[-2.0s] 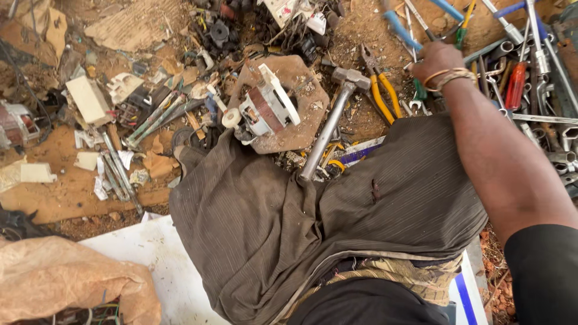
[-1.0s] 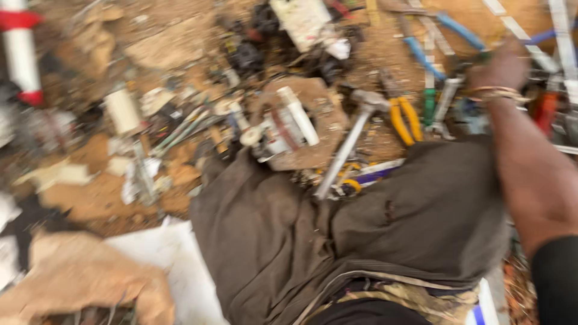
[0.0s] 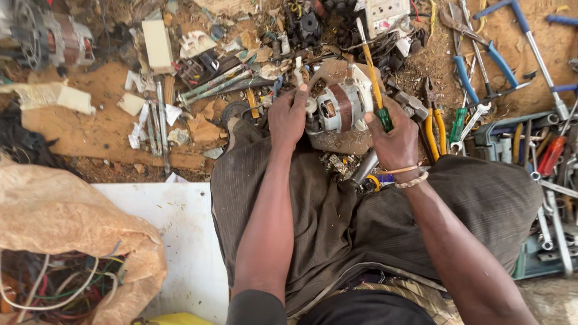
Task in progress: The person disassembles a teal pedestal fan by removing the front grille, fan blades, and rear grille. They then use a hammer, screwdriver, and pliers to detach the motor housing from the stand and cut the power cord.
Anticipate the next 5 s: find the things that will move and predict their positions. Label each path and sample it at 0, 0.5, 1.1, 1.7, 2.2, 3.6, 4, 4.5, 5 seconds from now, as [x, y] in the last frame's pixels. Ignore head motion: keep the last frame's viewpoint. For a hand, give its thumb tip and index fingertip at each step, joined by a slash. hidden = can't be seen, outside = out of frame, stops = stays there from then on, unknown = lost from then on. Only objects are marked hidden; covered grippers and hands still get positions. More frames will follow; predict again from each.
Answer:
small electric motor with white round plate: [341, 106] [369, 83] [362, 106] [364, 121] [363, 120] [366, 119] [363, 109] [361, 104] [361, 104]
green-handled screwdriver with yellow shaft: [374, 79] [408, 71] [395, 139] [462, 164] [446, 174] [434, 162] [449, 149] [465, 128] [444, 126]
left hand: [303, 87]/[304, 92] [327, 85]/[333, 79] [373, 113]/[366, 89] [346, 139]/[356, 99] [359, 137]/[358, 103] [365, 141]/[362, 100] [343, 112]/[321, 94] [227, 145]/[203, 140] [242, 119]/[238, 121]
right hand: [365, 115]/[382, 97] [401, 102]/[410, 89] [384, 150]/[391, 131] [470, 190]/[482, 186] [439, 195]/[451, 183] [444, 186]/[441, 169] [453, 169]/[478, 167] [490, 132]/[507, 115] [480, 139]/[480, 138]

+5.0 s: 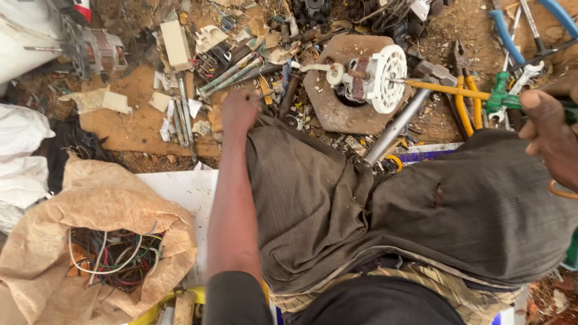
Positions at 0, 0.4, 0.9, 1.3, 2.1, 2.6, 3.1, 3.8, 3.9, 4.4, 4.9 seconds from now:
green-handled screwdriver with yellow shaft: [477, 95] [471, 99] [468, 90] [474, 90] [476, 69] [472, 70] [469, 73] [473, 88] stops
left hand: [262, 106]/[259, 108] [258, 100]/[251, 97] [281, 129]/[271, 136] [334, 81]/[343, 58] [377, 89]/[374, 73] [371, 85]/[372, 71] [371, 87]/[373, 70] [392, 53]/[383, 46] stops
right hand: [526, 107]/[530, 106] [511, 118]/[526, 110] [507, 99]/[532, 96] [510, 109]/[535, 90] [453, 69]/[484, 44] [439, 65]/[466, 53] [432, 68]/[463, 48] [454, 78]/[467, 79] [453, 78]/[468, 80] [451, 81]/[469, 81] [448, 78]/[466, 78]

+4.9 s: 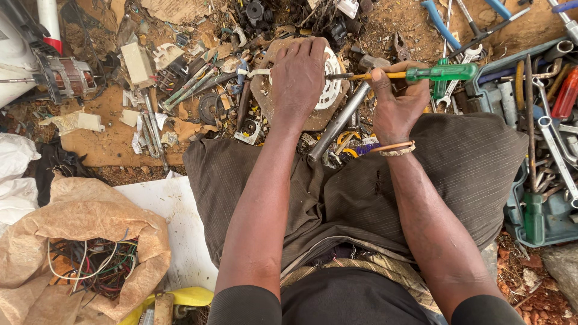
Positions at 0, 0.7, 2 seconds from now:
right hand: [377, 69]/[395, 67] [374, 69]/[393, 51] [375, 73]/[390, 56]

